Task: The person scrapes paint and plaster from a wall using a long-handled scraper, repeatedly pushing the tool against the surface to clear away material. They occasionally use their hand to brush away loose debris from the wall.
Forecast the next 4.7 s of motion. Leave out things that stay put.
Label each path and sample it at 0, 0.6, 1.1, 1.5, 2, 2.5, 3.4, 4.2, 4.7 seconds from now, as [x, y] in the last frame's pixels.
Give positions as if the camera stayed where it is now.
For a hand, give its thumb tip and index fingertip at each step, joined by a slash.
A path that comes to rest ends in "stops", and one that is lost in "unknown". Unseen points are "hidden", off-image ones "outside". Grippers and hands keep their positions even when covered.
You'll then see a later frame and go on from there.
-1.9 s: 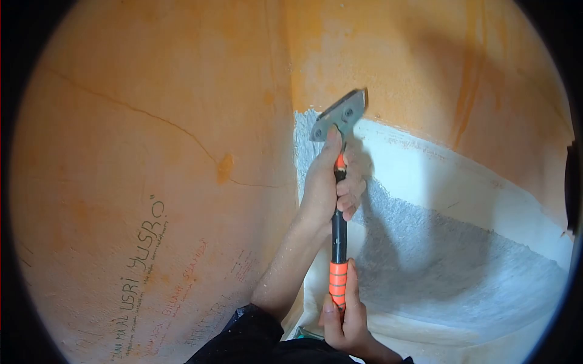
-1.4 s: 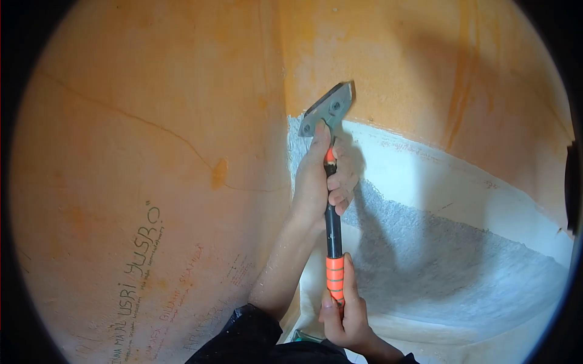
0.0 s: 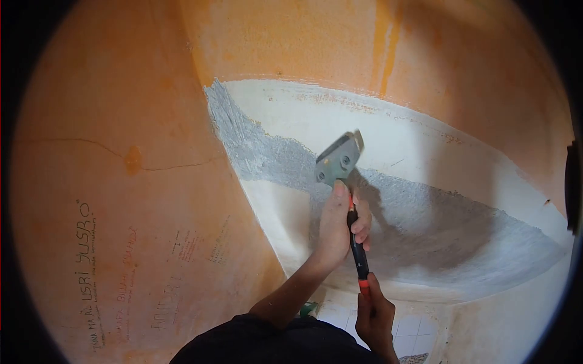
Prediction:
long-handled scraper with orange and black handle: [353, 218] [356, 219] [352, 217] [354, 221] [352, 222] [350, 214] [333, 221] [284, 212] [277, 208]
left hand: [336, 184]/[359, 201] [338, 185]/[361, 203] [334, 182]/[356, 203] [335, 185]/[357, 208] [334, 186]/[356, 212] [327, 177]/[353, 199] [307, 183]/[333, 206] [257, 171]/[284, 181] [251, 171]/[278, 179]
right hand: [360, 298]/[368, 275] [364, 301]/[373, 275] [357, 298]/[367, 272] [356, 299]/[366, 275] [351, 299]/[361, 276] [357, 297]/[366, 270] [351, 291]/[352, 267] [306, 282]/[307, 255] [301, 289]/[305, 256]

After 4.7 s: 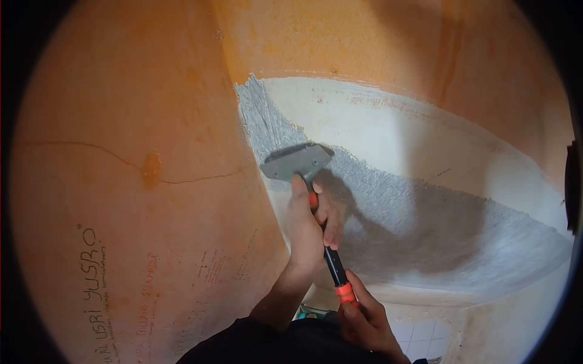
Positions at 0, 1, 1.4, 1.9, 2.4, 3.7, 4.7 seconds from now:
left hand: [293, 182]/[324, 192] [290, 179]/[318, 184] [290, 176]/[316, 179] [282, 170]/[311, 174] [282, 172]/[312, 176] [279, 167]/[304, 170] [271, 161]/[298, 163]
right hand: [348, 309]/[348, 272] [352, 306]/[349, 269] [351, 309]/[350, 269] [350, 312]/[348, 269] [363, 315]/[355, 264] [352, 326]/[351, 272] [349, 321]/[348, 264]

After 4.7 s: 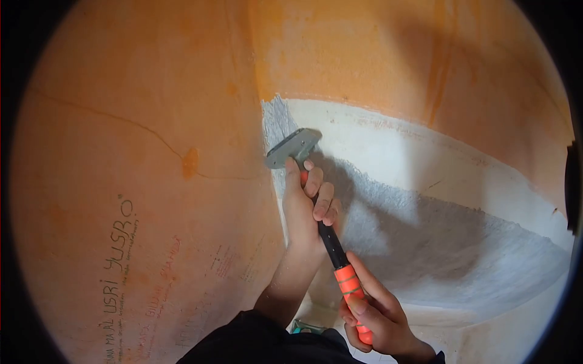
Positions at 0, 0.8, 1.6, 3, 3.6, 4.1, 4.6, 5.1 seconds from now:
long-handled scraper with orange and black handle: [322, 221] [323, 218] [323, 215] [324, 212] [317, 215] [316, 216] [320, 208] [320, 208]
left hand: [289, 168]/[312, 170] [287, 160]/[311, 160] [282, 151]/[304, 154] [327, 219]/[327, 203] [311, 251]/[324, 254] [312, 249]/[317, 263] [314, 248]/[323, 262] [312, 243]/[323, 260]
right hand: [352, 303]/[350, 258] [357, 302]/[353, 255] [365, 300]/[352, 249] [324, 265]/[308, 271] [315, 269]/[295, 280] [307, 275]/[300, 276] [315, 272]/[305, 271] [315, 268]/[303, 270]

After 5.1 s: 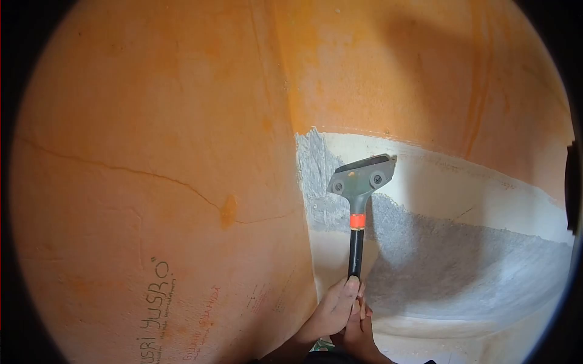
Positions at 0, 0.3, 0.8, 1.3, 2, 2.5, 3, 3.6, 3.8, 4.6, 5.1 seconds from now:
long-handled scraper with orange and black handle: [356, 241] [353, 233] [349, 228] [345, 223] [342, 227] [348, 234] [339, 257] [340, 250] [341, 251] [341, 245] [343, 236]
left hand: [350, 278]/[359, 293] [349, 272]/[358, 289] [347, 268]/[355, 286] [344, 261]/[355, 282] [342, 263]/[351, 282] [347, 265]/[362, 284] [338, 239]/[346, 256] [338, 231]/[348, 253] [339, 233]/[350, 254] [340, 227]/[350, 248] [344, 215]/[352, 241]
right hand: [352, 301]/[338, 302] [351, 298]/[338, 297] [349, 295]/[339, 307] [345, 295]/[335, 306] [341, 293]/[333, 306] [342, 300]/[334, 311] [331, 304]/[322, 315] [334, 303]/[327, 314] [334, 303]/[328, 314] [332, 303]/[325, 312] [334, 296]/[326, 307]

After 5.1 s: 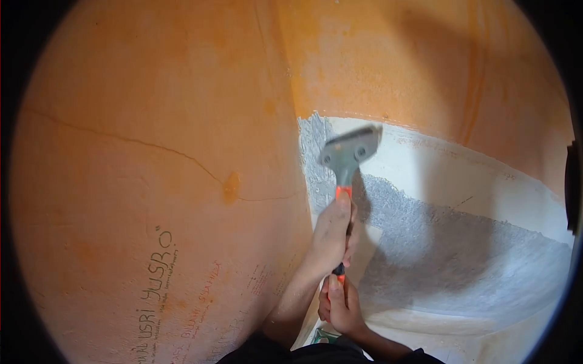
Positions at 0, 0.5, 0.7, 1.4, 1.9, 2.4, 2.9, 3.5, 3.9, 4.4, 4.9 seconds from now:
long-handled scraper with orange and black handle: [343, 218] [341, 215] [342, 218] [369, 247] [420, 259] [427, 255] [421, 247] [422, 247] [424, 248] [423, 245] [422, 243]
left hand: [343, 195]/[352, 222] [338, 185]/[351, 214] [338, 192]/[350, 222] [373, 231]/[378, 250] [426, 244]/[432, 258] [426, 241]/[436, 257] [420, 238]/[432, 252] [420, 234]/[433, 251] [419, 233]/[434, 251] [416, 229]/[431, 249] [417, 228]/[432, 245]
right hand: [333, 279]/[325, 290] [331, 279]/[323, 290] [332, 282]/[323, 292] [360, 298]/[351, 303] [405, 321]/[415, 297] [420, 322]/[429, 298] [421, 316]/[428, 292] [421, 320]/[432, 293] [424, 321]/[434, 293] [422, 322]/[430, 294] [422, 320]/[430, 290]

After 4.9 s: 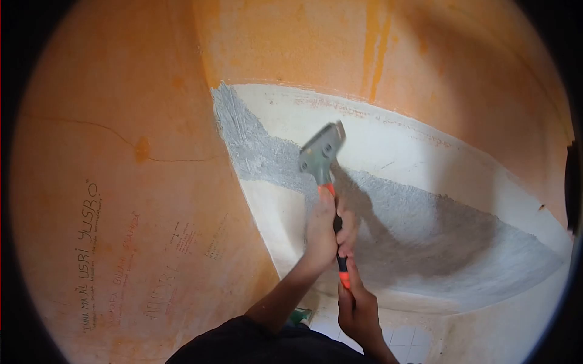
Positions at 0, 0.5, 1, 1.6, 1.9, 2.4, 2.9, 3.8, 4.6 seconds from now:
long-handled scraper with orange and black handle: [332, 208] [336, 216] [328, 211] [329, 211] [326, 213] [318, 213] [310, 213] [293, 207] [295, 206]
left hand: [319, 190]/[342, 211] [321, 198]/[344, 219] [310, 194]/[335, 216] [312, 195]/[338, 217] [307, 195]/[332, 218] [300, 193]/[322, 218] [299, 195]/[315, 220] [290, 187]/[298, 211] [282, 171]/[294, 193]
right hand: [342, 292]/[349, 261] [339, 299]/[345, 269] [331, 297]/[340, 266] [333, 295]/[343, 265] [325, 297]/[336, 268] [311, 295]/[325, 267] [299, 287]/[317, 260] [280, 274]/[296, 250] [281, 277]/[297, 254]

